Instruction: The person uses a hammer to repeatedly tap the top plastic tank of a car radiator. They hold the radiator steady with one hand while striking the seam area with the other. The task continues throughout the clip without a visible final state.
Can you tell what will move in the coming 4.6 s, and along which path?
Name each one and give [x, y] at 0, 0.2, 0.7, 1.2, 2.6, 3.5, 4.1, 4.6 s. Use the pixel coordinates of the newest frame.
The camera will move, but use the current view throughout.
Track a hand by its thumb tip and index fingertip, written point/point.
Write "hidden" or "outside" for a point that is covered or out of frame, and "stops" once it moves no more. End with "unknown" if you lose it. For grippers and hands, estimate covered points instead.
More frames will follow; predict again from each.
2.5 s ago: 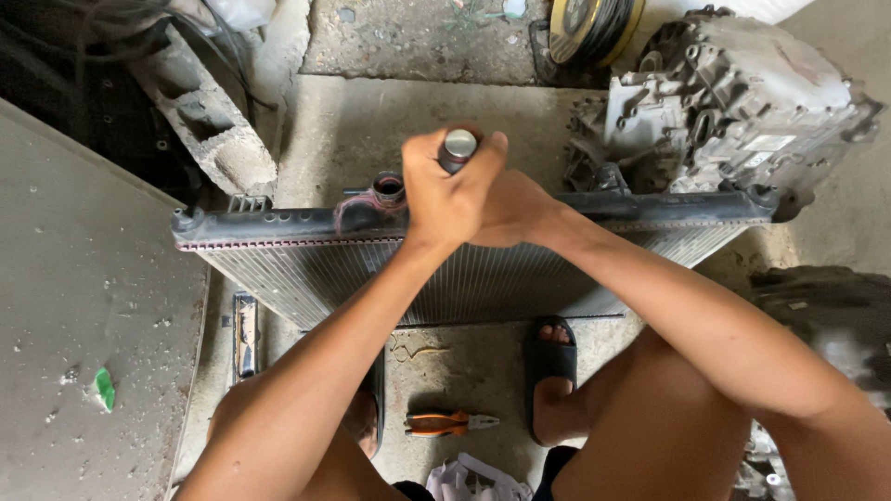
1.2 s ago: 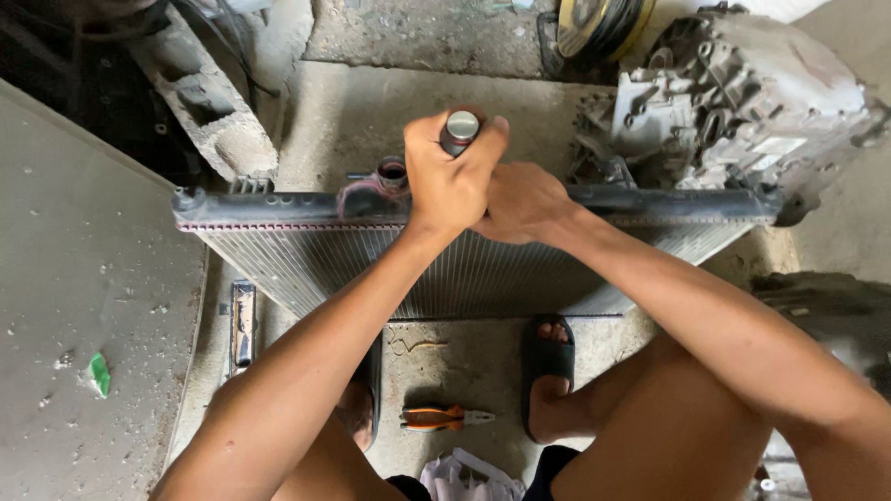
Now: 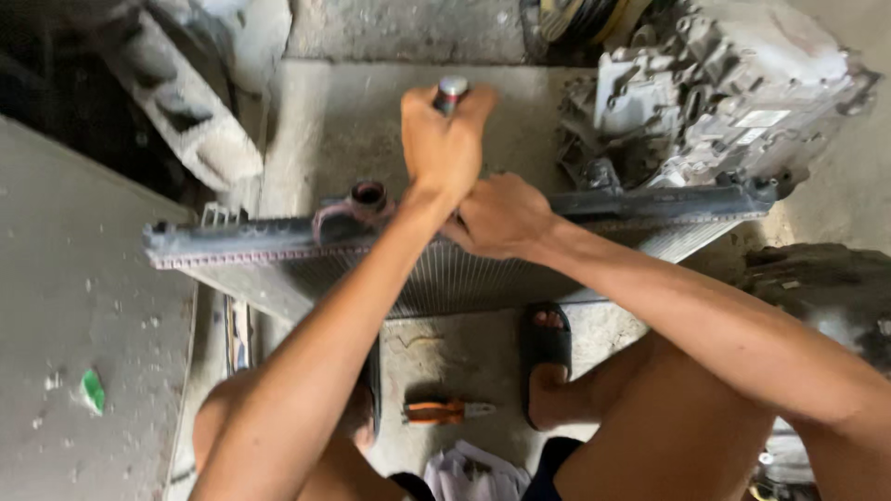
flathead screwdriver with black and red handle: [447, 106] [439, 126] [453, 197] [429, 133] [442, 174] [427, 125] [427, 111] [426, 110]
left hand: [481, 92]/[470, 125] [477, 114]/[462, 150] [494, 177]/[476, 196] [466, 123]/[449, 155] [479, 155]/[466, 181] [463, 114]/[448, 145] [464, 78]/[454, 116] [460, 69]/[444, 91]
right hand: [440, 227]/[463, 213] [445, 229]/[467, 213] [462, 227]/[466, 203] [443, 225]/[469, 219] [468, 222]/[476, 211] [443, 219]/[478, 215] [435, 214]/[478, 206] [433, 214]/[466, 193]

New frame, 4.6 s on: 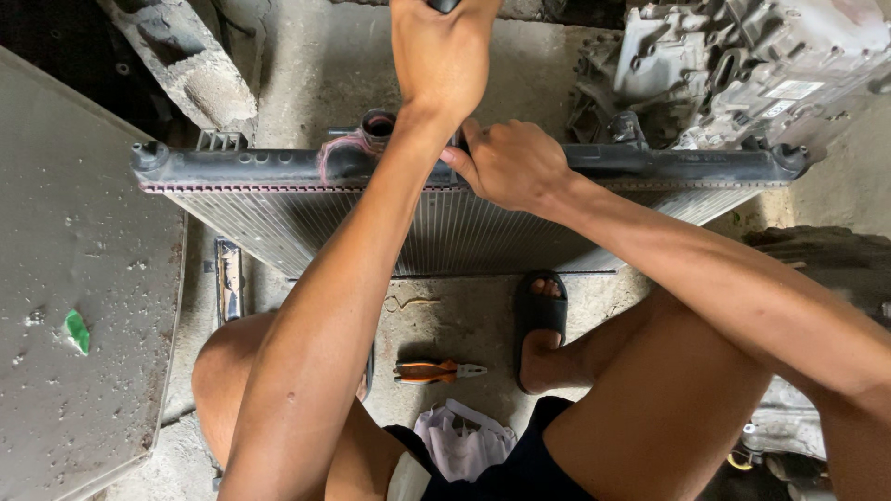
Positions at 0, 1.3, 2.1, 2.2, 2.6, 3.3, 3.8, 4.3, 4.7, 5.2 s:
flathead screwdriver with black and red handle: [447, 28] [454, 130] [375, 19] [359, 33] [366, 47] [384, 42] [373, 31] [352, 27] [340, 22] [347, 22]
car radiator with black plastic tank: [468, 212] [465, 220] [471, 220] [476, 219] [483, 209] [484, 209] [488, 200] stops
left hand: outside/[468, 7] outside/[466, 32] [420, 2]/[408, 47] [402, 10]/[388, 58] [412, 36]/[390, 83] [432, 31]/[408, 79] [419, 17]/[394, 66] [400, 13]/[382, 66] [394, 3]/[386, 59] [404, 4]/[387, 64]
right hand: [443, 154]/[477, 137] [443, 160]/[476, 146] [439, 196]/[474, 160] [440, 207]/[461, 146] [452, 191]/[459, 140] [463, 185]/[467, 136] [454, 148]/[471, 108] [468, 203]/[508, 225] [467, 179]/[475, 219] [570, 6]/[566, 85]

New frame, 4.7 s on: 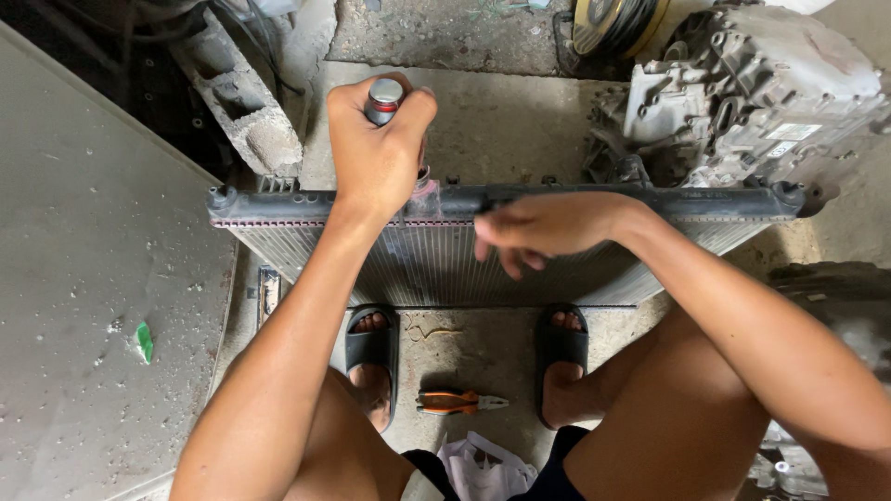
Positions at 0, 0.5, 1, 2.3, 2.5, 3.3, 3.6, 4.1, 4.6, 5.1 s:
flathead screwdriver with black and red handle: [383, 106] [388, 106] [395, 112] [436, 163] [420, 147] [389, 153] [455, 190] [489, 203] [501, 178] [484, 111]
left hand: [425, 91]/[417, 132] [433, 92]/[418, 136] [441, 99]/[428, 141] [492, 156]/[468, 199] [479, 135]/[455, 183] [450, 132]/[424, 185] [499, 155]/[482, 190] [528, 178]/[507, 201] [537, 161]/[516, 183] [515, 106]/[508, 137]
right hand: [482, 225]/[491, 260] [567, 89]/[566, 149] [514, 147]/[486, 134] [592, 138]/[588, 136] [629, 140]/[626, 140] [578, 242]/[560, 268] [541, 198]/[528, 164] [514, 225]/[511, 202] [498, 217]/[503, 195] [474, 207]/[493, 185]

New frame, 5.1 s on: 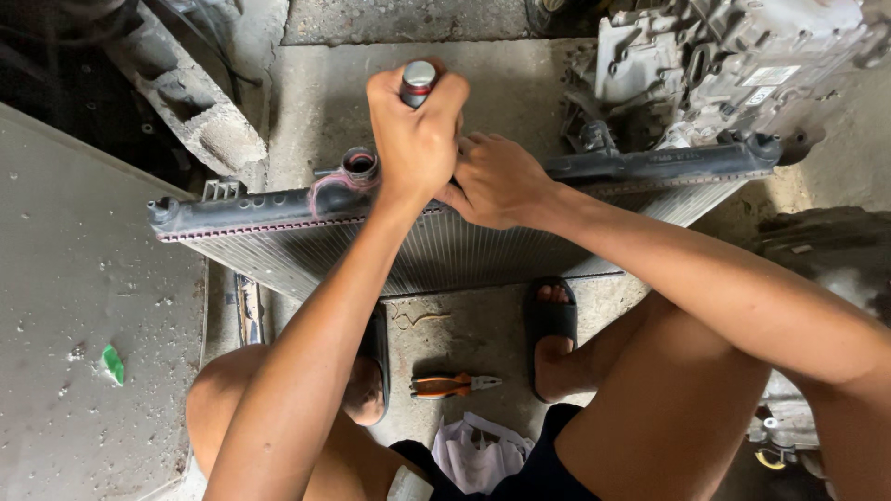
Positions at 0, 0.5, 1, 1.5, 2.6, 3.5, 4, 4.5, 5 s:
flathead screwdriver with black and red handle: [416, 89] [415, 76] [433, 148] [402, 153] [404, 152] [415, 73] [458, 52] [463, 36] [441, 155]
left hand: [450, 80]/[447, 115] [454, 66]/[450, 102] [473, 131]/[456, 154] [444, 135]/[436, 158] [446, 133]/[438, 157] [427, 41]/outside [463, 9]/[458, 10] [464, 11]/[456, 4] [464, 20]/[453, 16]
right hand: [430, 191]/[451, 165] [432, 189]/[473, 175] [456, 197]/[470, 187] [439, 206]/[475, 187] [437, 208]/[479, 185] [428, 190]/[460, 173] [429, 183]/[465, 170] [426, 171]/[466, 160] [466, 160]/[450, 147]

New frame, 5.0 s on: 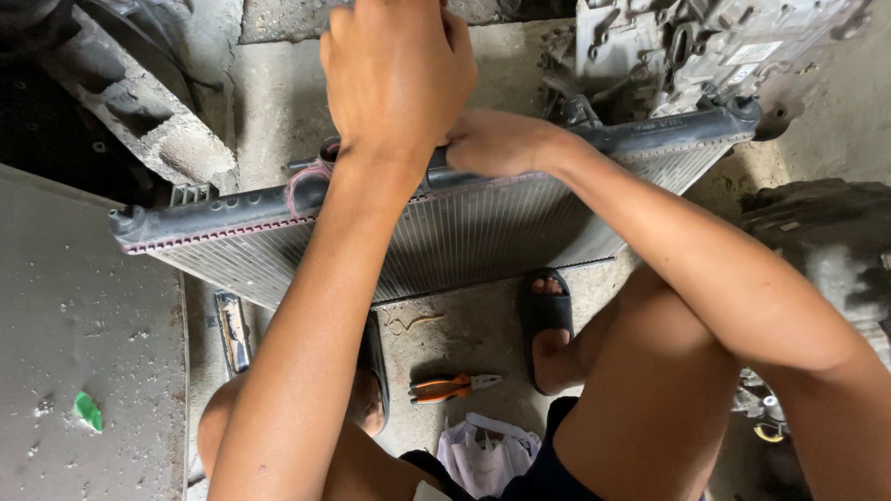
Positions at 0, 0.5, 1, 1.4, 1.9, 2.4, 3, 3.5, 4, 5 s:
flathead screwdriver with black and red handle: [425, 160] [420, 169] [423, 168] [425, 162] [433, 214] [474, 159] hidden hidden [448, 101] [436, 209]
car radiator with black plastic tank: [444, 221] [443, 219] [446, 225] [440, 258] [459, 237] [462, 231] [467, 227] [467, 231] [465, 232] [460, 233]
left hand: [439, 15]/[427, 11] [428, 9]/[418, 14] [430, 8]/[416, 22] [445, 7]/[441, 4] [452, 75]/[467, 63] [473, 107]/[490, 96] [480, 153]/[498, 141] [453, 107]/[462, 106] [454, 57]/[464, 46] [453, 28]/[450, 50]
right hand: [450, 160]/[431, 145] [414, 129]/[444, 145] [420, 139]/[463, 175] [440, 204]/[481, 222] [424, 180]/[432, 167] [446, 183]/[446, 158] [442, 181]/[451, 167] [435, 181]/[449, 173] [428, 171]/[439, 170] [430, 166]/[453, 185]

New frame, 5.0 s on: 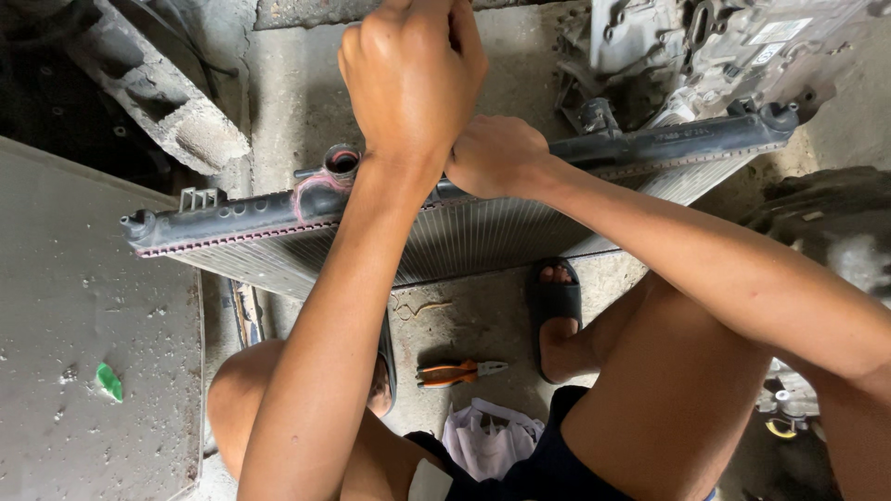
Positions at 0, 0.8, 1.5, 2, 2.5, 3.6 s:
flathead screwdriver with black and red handle: [434, 184] [433, 182] [432, 181] [416, 186] [433, 122] [458, 128]
left hand: outside/[448, 21] [449, 1]/[442, 21] [444, 7]/[436, 31] [419, 15]/[414, 42] [440, 49]/[459, 45] [464, 55]/[479, 50]
right hand: [433, 145]/[457, 166] [434, 142]/[470, 176] [434, 147]/[472, 182] [433, 162]/[484, 187] [437, 160]/[454, 158] [456, 163]/[467, 163]

